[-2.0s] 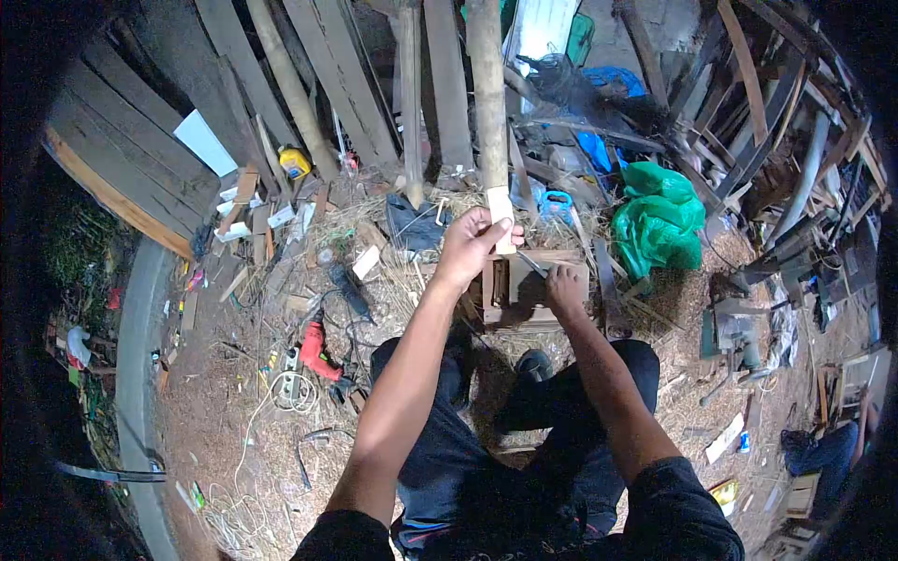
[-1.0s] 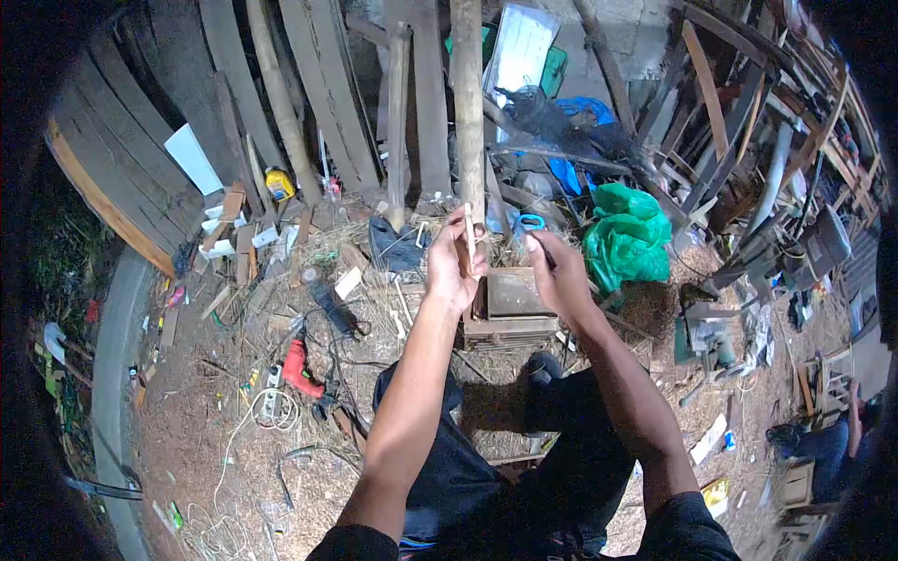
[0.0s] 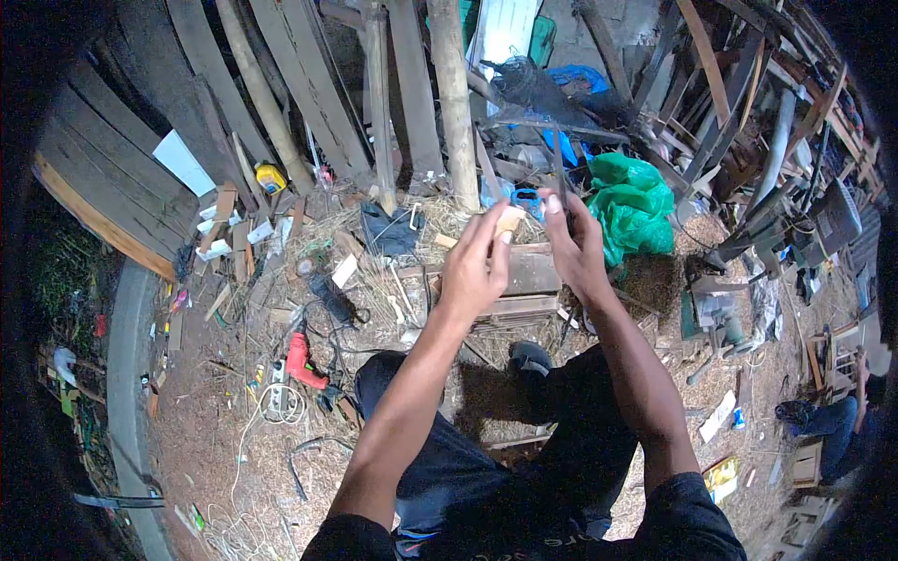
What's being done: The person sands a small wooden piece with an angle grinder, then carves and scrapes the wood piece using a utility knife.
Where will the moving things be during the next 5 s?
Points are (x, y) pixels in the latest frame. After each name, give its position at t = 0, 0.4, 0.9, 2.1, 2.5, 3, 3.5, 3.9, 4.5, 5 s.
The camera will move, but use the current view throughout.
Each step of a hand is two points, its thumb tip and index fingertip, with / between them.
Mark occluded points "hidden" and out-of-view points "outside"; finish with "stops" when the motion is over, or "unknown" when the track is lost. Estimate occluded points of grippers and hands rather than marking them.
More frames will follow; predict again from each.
small pale wooden piece: (508, 222) (452, 223) (434, 226) (430, 226) (431, 229) (435, 231) (438, 236) (446, 237) (447, 234) (456, 228)
black-handled knife: (558, 187) (514, 214) (460, 237) (465, 249) (460, 244) (463, 241) (473, 241) (472, 249) (473, 244) (510, 235)
left hand: (502, 236)/(503, 199) (443, 219)/(448, 194) (416, 221)/(445, 198) (438, 230)/(449, 215) (444, 236)/(448, 217) (449, 235)/(457, 222) (455, 237)/(461, 220) (458, 243)/(459, 218) (457, 237)/(455, 222) (467, 233)/(464, 217)
right hand: (548, 205)/(544, 191) (523, 233)/(511, 197) (494, 264)/(469, 232) (492, 269)/(466, 238) (497, 270)/(467, 240) (499, 267)/(468, 237) (502, 264)/(476, 240) (501, 269)/(472, 242) (494, 262)/(474, 237) (509, 245)/(519, 242)

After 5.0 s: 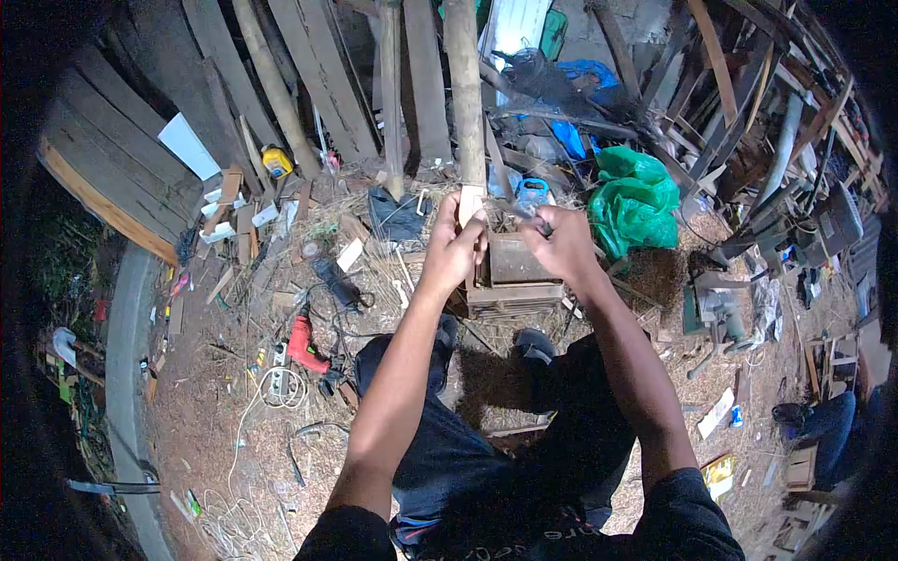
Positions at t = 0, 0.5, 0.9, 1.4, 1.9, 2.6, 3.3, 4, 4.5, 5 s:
small pale wooden piece: (471, 206) (498, 225) (501, 229) (475, 210) (470, 215) (464, 221) (462, 225) (469, 206) (499, 216) (504, 217)
black-handled knife: (523, 216) (503, 233) (503, 232) (544, 195) (507, 226) (512, 227) (532, 204) (501, 209) (508, 219) (507, 219)
left hand: (483, 212)/(479, 196) (506, 239)/(504, 212) (515, 240)/(501, 205) (494, 218)/(476, 194) (463, 219)/(471, 180) (448, 224)/(467, 193) (470, 227)/(469, 205) (458, 184)/(474, 179) (489, 200)/(501, 196) (492, 201)/(506, 195)
right hand: (523, 226)/(532, 224) (518, 236)/(523, 230) (518, 236)/(524, 228) (541, 204)/(541, 198) (521, 240)/(515, 230) (522, 237)/(531, 249) (532, 216)/(537, 231) (513, 227)/(513, 219) (519, 230)/(532, 233) (519, 226)/(529, 226)

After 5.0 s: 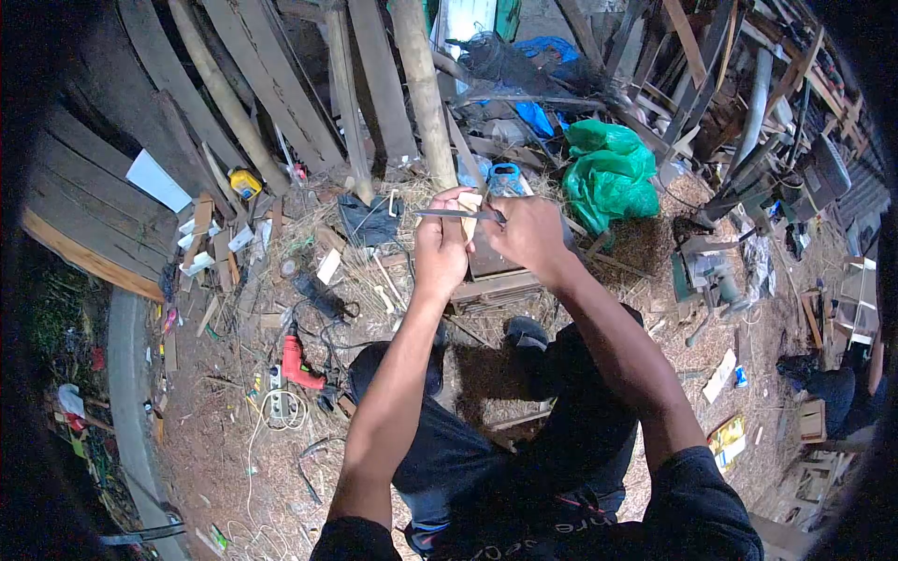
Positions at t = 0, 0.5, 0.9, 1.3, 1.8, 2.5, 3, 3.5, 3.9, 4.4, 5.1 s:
small pale wooden piece: (469, 215) (464, 218) (455, 219) (452, 215) (436, 201) (462, 241) (428, 216) (431, 208) (422, 212) (415, 212) (421, 202)
black-handled knife: (474, 215) (475, 214) (476, 211) (527, 174) (494, 178) (498, 189) (489, 188) (480, 192) (455, 202) (421, 230) (471, 198)
left hand: (453, 199)/(468, 190) (450, 215)/(453, 244) (442, 214)/(455, 236) (439, 197)/(449, 188) (424, 202)/(417, 196) (452, 214)/(477, 224) (419, 205)/(434, 198) (422, 203)/(424, 195) (412, 202)/(418, 195) (402, 206)/(408, 181) (413, 206)/(428, 186)
right hand: (487, 221)/(498, 218) (486, 219)/(492, 211) (489, 219)/(498, 219) (509, 186)/(513, 196) (484, 200)/(492, 202) (487, 217)/(483, 206) (494, 200)/(482, 195) (472, 218)/(474, 206) (475, 220)/(462, 194) (455, 250)/(426, 222) (481, 217)/(475, 195)

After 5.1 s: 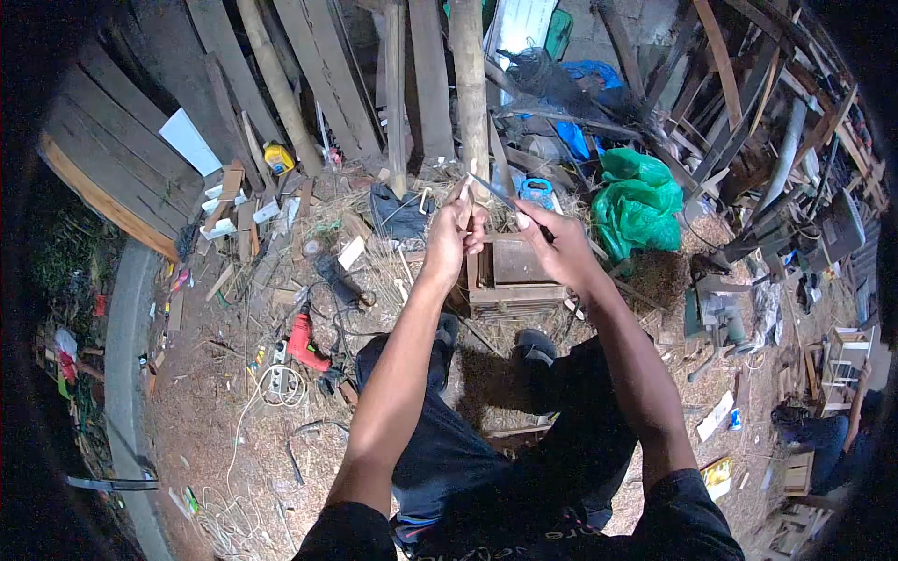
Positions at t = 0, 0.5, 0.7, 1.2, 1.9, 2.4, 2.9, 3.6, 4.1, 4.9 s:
small pale wooden piece: (466, 201) (466, 191) (459, 194) (458, 191) (459, 191) (452, 193) (465, 195) (470, 200) (471, 204) (483, 208)
black-handled knife: (515, 205) (522, 203) (519, 203) (510, 221) (514, 223) (504, 220) (504, 221) (510, 222) (507, 224) (491, 221)
left hand: (459, 203)/(475, 187) (466, 204)/(470, 185) (469, 204)/(467, 188) (479, 212)/(449, 163) (470, 200)/(454, 164) (465, 192)/(446, 169) (482, 211)/(468, 176) (485, 212)/(474, 184) (484, 219)/(471, 193) (479, 217)/(485, 209)
right hand: (522, 224)/(518, 202) (525, 216)/(523, 206) (524, 219)/(522, 212) (520, 235)/(515, 220) (525, 234)/(523, 217) (514, 231)/(511, 217) (517, 236)/(514, 219) (522, 233)/(521, 216) (524, 235)/(521, 218) (512, 242)/(499, 209)

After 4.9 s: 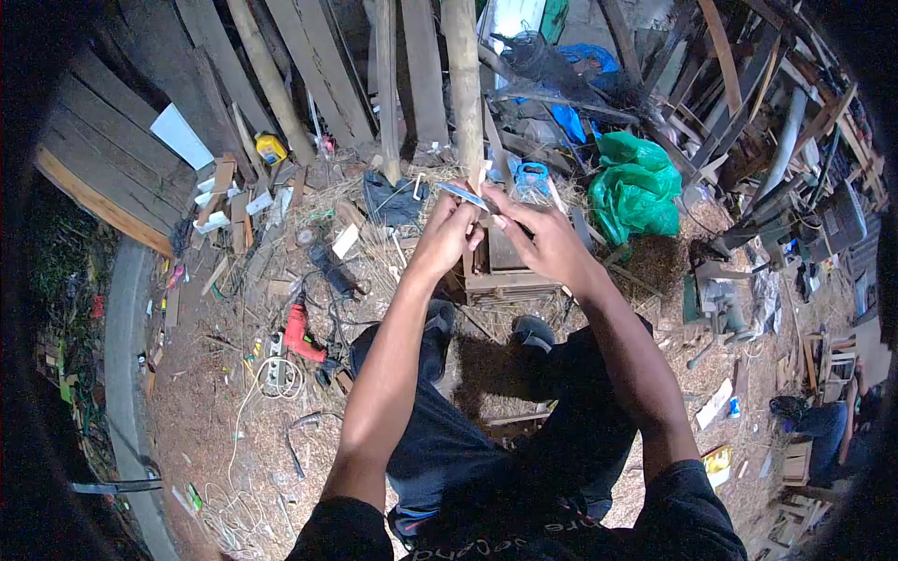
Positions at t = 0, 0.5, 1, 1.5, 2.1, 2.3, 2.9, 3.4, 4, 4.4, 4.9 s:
small pale wooden piece: (477, 192) (469, 192) (468, 183) (469, 194) (460, 182) (459, 180) (451, 172) (450, 173) (464, 191) (454, 175) (450, 173)
left hand: (473, 202)/(479, 194) (464, 191)/(480, 184) (468, 185)/(474, 226) (456, 181)/(475, 218) (456, 185)/(474, 189) (455, 185)/(473, 175) (450, 180)/(460, 208) (445, 171)/(457, 201) (435, 171)/(477, 201) (451, 175)/(465, 199) (446, 174)/(461, 201)

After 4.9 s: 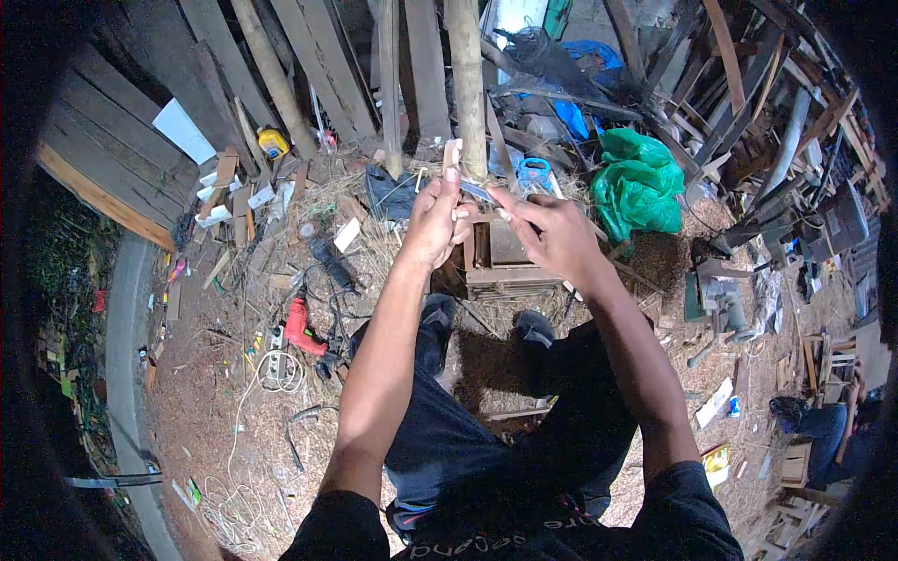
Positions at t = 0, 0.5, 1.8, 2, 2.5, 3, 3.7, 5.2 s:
small pale wooden piece: (450, 165) (452, 181) (492, 174) (488, 173) (472, 191) (456, 200) (463, 212) (462, 213)
black-handled knife: (490, 198) (536, 184) (556, 184) (552, 189) (529, 205) (540, 183) (489, 208) (493, 202)
left hand: (447, 166)/(461, 194) (421, 162)/(456, 193) (471, 180)/(462, 165) (468, 176)/(459, 162) (443, 168)/(444, 160) (438, 168)/(444, 160) (455, 174)/(464, 174) (456, 185)/(462, 178)
right hand: (516, 220)/(492, 189) (532, 193)/(528, 165) (530, 181)/(532, 170) (524, 190)/(536, 165) (500, 217)/(502, 194) (524, 188)/(524, 173) (498, 222)/(499, 213) (505, 213)/(498, 204)

